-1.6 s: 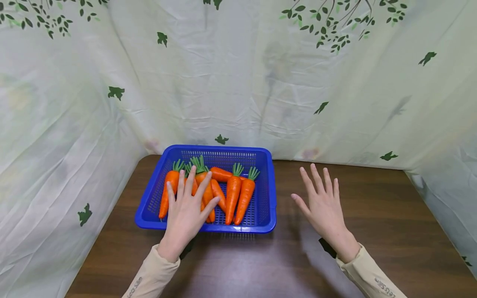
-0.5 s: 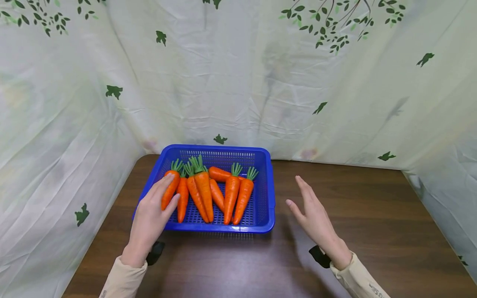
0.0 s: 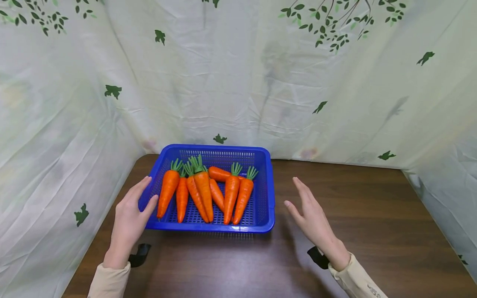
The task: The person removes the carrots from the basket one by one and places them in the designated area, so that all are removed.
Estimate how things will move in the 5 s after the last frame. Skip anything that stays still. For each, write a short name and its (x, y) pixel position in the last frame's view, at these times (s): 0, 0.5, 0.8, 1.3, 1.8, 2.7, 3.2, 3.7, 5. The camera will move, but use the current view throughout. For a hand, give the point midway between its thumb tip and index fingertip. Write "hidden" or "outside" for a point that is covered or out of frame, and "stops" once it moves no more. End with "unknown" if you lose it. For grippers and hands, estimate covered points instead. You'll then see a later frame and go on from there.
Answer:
left hand: (149, 187) (142, 192) (143, 195) (141, 195) stops

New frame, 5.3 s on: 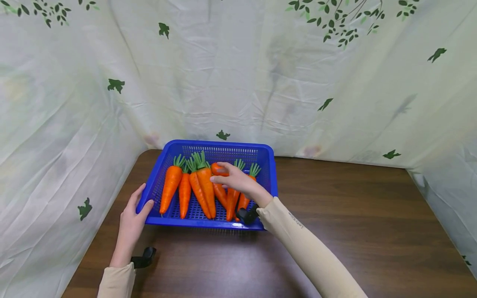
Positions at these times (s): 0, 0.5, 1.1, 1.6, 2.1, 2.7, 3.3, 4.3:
orange carrot with green top: (206, 187) (206, 187) (206, 187) (207, 187) (209, 185) (212, 170) (230, 163) (273, 166)
right hand: (207, 170) (205, 172) (201, 171) (197, 170) (198, 168) (202, 151) (220, 146) (266, 146)

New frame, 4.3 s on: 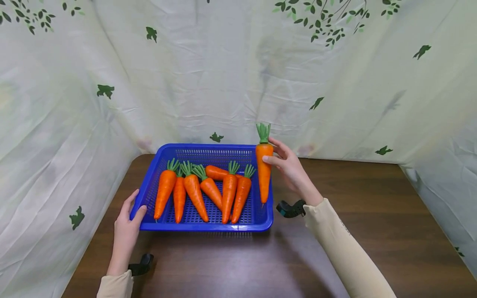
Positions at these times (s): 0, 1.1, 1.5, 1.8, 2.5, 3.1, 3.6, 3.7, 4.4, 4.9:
orange carrot with green top: (265, 167) (292, 183) (293, 189) (293, 191) stops
right hand: (259, 147) (288, 165) (288, 173) (288, 175) (283, 178) (285, 179) (285, 178) (286, 178) (289, 171) (275, 164)

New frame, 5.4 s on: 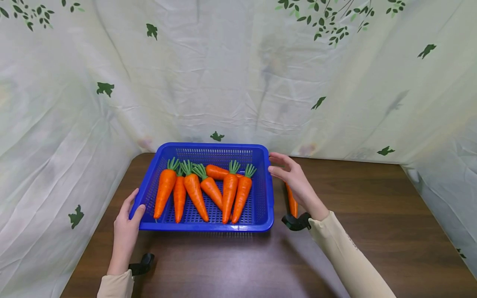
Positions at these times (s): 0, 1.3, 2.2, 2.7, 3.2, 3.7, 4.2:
right hand: (263, 161) (226, 166) (221, 169) (219, 170) (216, 176) (215, 178) (214, 181)

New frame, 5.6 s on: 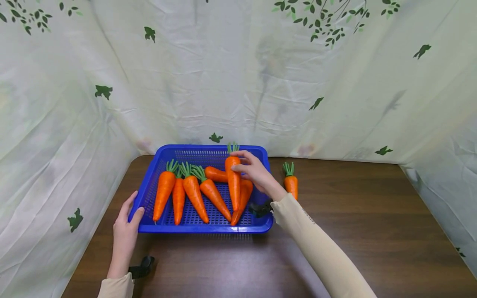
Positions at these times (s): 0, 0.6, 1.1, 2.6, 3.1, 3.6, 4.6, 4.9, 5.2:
orange carrot with green top: (234, 179) (261, 175) (283, 180) (314, 195) (312, 197) stops
right hand: (225, 161) (252, 154) (274, 158) (305, 175) (306, 179) stops

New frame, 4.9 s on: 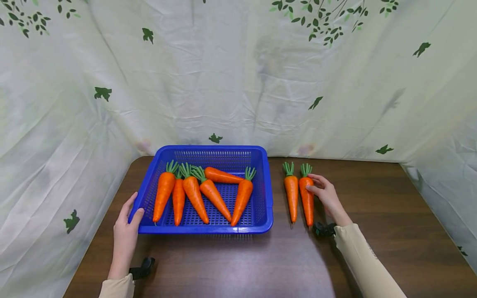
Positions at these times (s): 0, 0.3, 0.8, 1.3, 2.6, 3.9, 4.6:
right hand: (301, 180) (303, 178) (307, 174) (300, 167) (249, 163) (211, 171) (202, 178)

